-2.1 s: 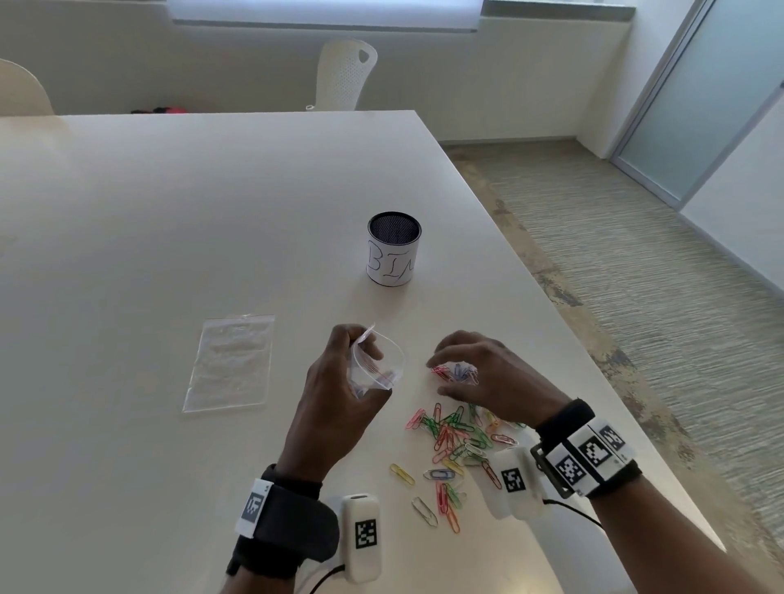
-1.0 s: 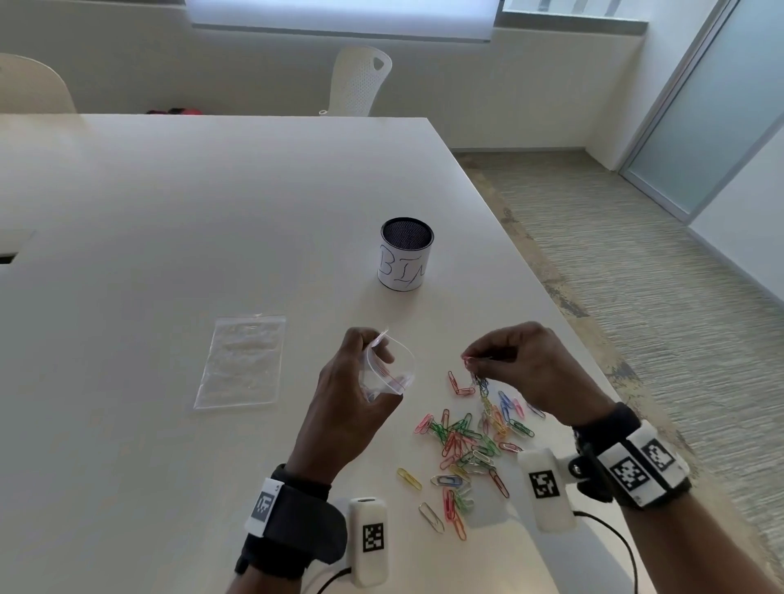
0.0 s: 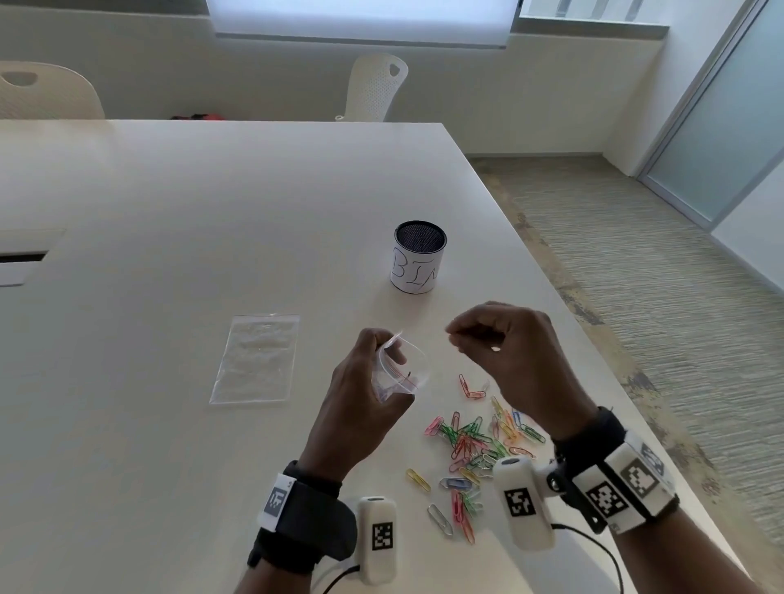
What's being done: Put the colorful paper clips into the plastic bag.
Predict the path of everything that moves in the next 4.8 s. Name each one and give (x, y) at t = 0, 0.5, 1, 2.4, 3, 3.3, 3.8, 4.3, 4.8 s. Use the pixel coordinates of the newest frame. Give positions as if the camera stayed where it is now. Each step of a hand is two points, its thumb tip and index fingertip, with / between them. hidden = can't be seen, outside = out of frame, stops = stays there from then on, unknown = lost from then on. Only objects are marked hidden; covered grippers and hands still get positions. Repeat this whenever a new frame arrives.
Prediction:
right hand: (457, 340)/(450, 333) (463, 405)/(452, 405) (450, 445)/(438, 424) (418, 344)/(412, 336) (520, 460)/(529, 398) (488, 458)/(495, 409) (491, 421)/(483, 416) (464, 372)/(459, 361) (431, 348)/(423, 339)

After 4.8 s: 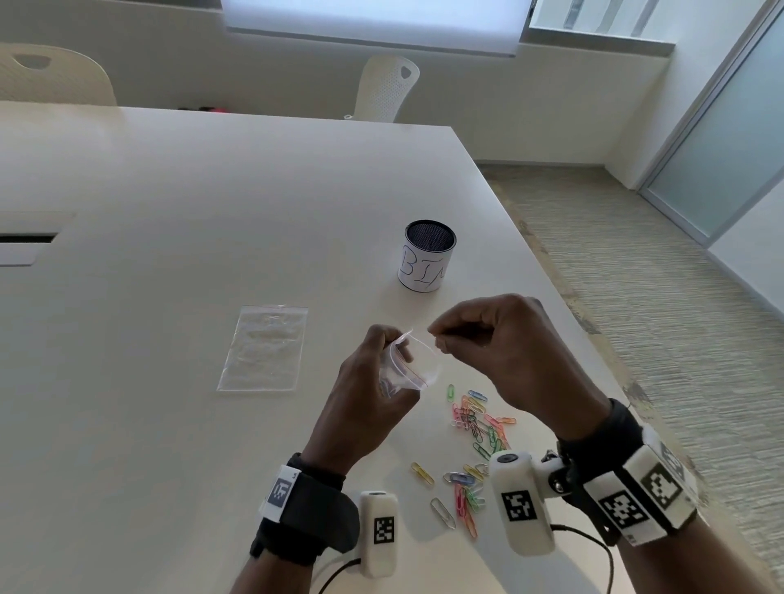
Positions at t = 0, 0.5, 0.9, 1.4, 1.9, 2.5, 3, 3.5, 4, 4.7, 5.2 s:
colorful paper clips: (478, 435) (478, 435) (486, 437) (486, 448) (489, 452) (489, 452) (491, 448) (483, 436) (479, 440) (475, 456) (463, 478)
right hand: (443, 342)/(435, 333) (448, 426)/(440, 389) (466, 419)/(462, 398) (484, 412)/(476, 417) (429, 352)/(436, 351) (472, 361)/(458, 358) (496, 466)/(472, 409) (477, 438)/(468, 429) (482, 395)/(478, 392) (444, 339)/(441, 331) (454, 528)/(438, 414)

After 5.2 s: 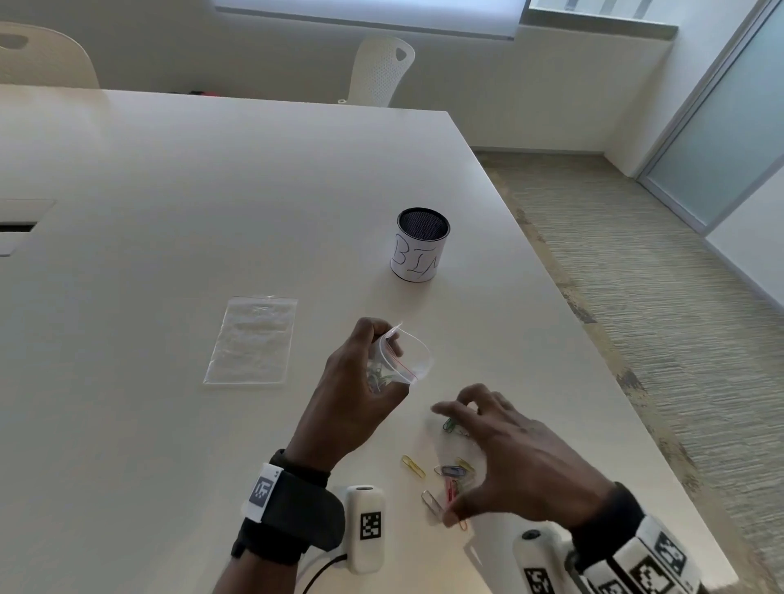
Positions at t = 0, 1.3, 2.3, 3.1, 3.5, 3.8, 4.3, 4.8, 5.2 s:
colorful paper clips: (453, 472) (465, 443) (458, 466) (460, 441) (453, 449) (449, 449) (453, 450) (453, 450) (460, 438)
right hand: (443, 522)/(429, 407) (468, 390)/(469, 383) (461, 353)/(458, 348) (456, 457)/(466, 423) (440, 458)/(436, 435) (462, 430)/(449, 438) (452, 364)/(449, 360) (444, 336)/(440, 333) (488, 411)/(484, 407)

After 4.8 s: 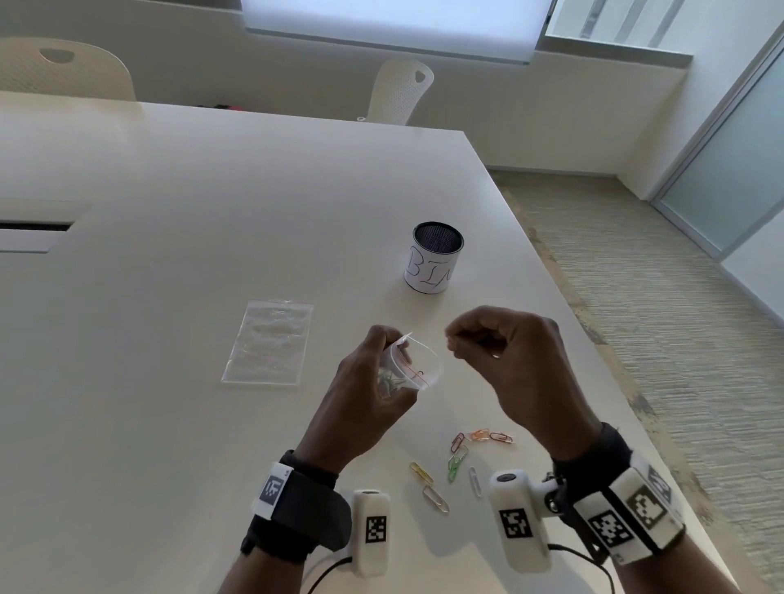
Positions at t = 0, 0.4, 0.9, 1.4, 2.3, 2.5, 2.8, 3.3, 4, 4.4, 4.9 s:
colorful paper clips: (461, 458) (468, 447) (455, 459) (452, 447) (470, 452) (470, 452) (470, 452) (469, 454) (454, 461) (464, 456) (478, 393)
right hand: (457, 344)/(453, 342) (497, 422)/(493, 418) (434, 510)/(435, 420) (462, 438)/(456, 439) (440, 352)/(440, 347) (445, 347)/(440, 345) (469, 421)/(452, 416) (472, 473)/(464, 449) (443, 476)/(436, 463) (465, 454)/(460, 464) (480, 392)/(478, 391)

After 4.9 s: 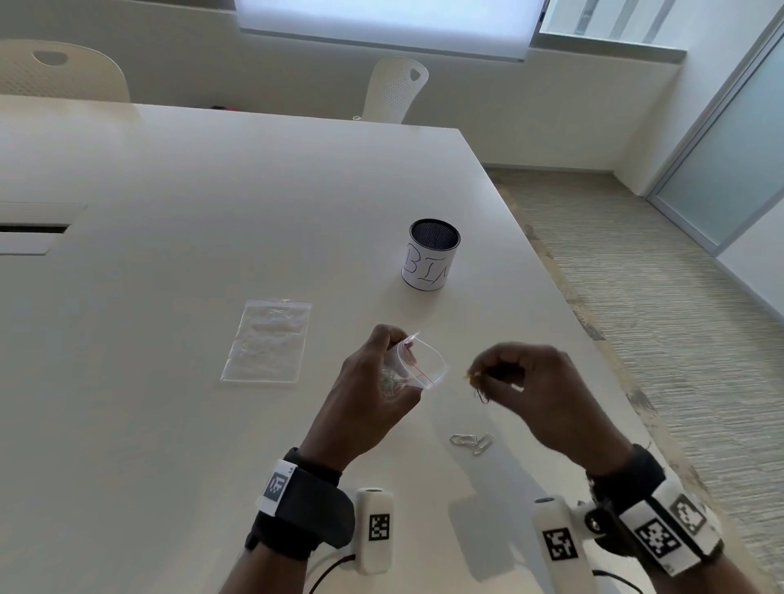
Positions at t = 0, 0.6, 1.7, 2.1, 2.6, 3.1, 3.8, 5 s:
colorful paper clips: (475, 387) (391, 383) (388, 381) (391, 381) (391, 381) (389, 384) (392, 382) (387, 378)
right hand: (478, 387)/(475, 385) (448, 342)/(440, 334) (465, 426)/(455, 419) (451, 437)/(447, 438) (465, 380)/(467, 381) (466, 374)/(461, 371) (481, 436)/(481, 436) (418, 381)/(427, 381)

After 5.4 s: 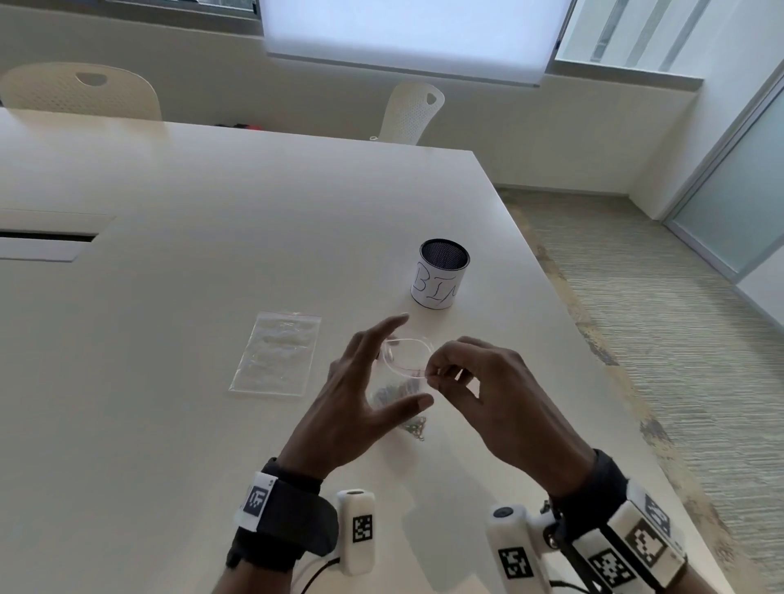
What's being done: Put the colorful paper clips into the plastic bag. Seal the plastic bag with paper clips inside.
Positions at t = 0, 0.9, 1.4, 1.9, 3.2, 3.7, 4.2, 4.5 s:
clear plastic zip bag: (404, 386) (421, 430) (427, 437) (424, 439) (428, 436) (430, 441) (434, 436) (441, 423)
colorful paper clips: (402, 408) (420, 457) (425, 461) (423, 460) (426, 458) (429, 458) (431, 455) (433, 433)
left hand: (429, 399)/(405, 323) (416, 404)/(418, 377) (441, 394)/(439, 392) (436, 400)/(433, 393) (434, 399)/(432, 394) (438, 401)/(435, 406) (427, 400)/(426, 395) (429, 399)/(431, 394)
right hand: (434, 379)/(432, 384) (465, 391)/(468, 388) (458, 396)/(461, 383) (448, 398)/(454, 404) (451, 393)/(457, 401) (450, 401)/(462, 414) (450, 396)/(455, 400) (426, 465)/(421, 403)

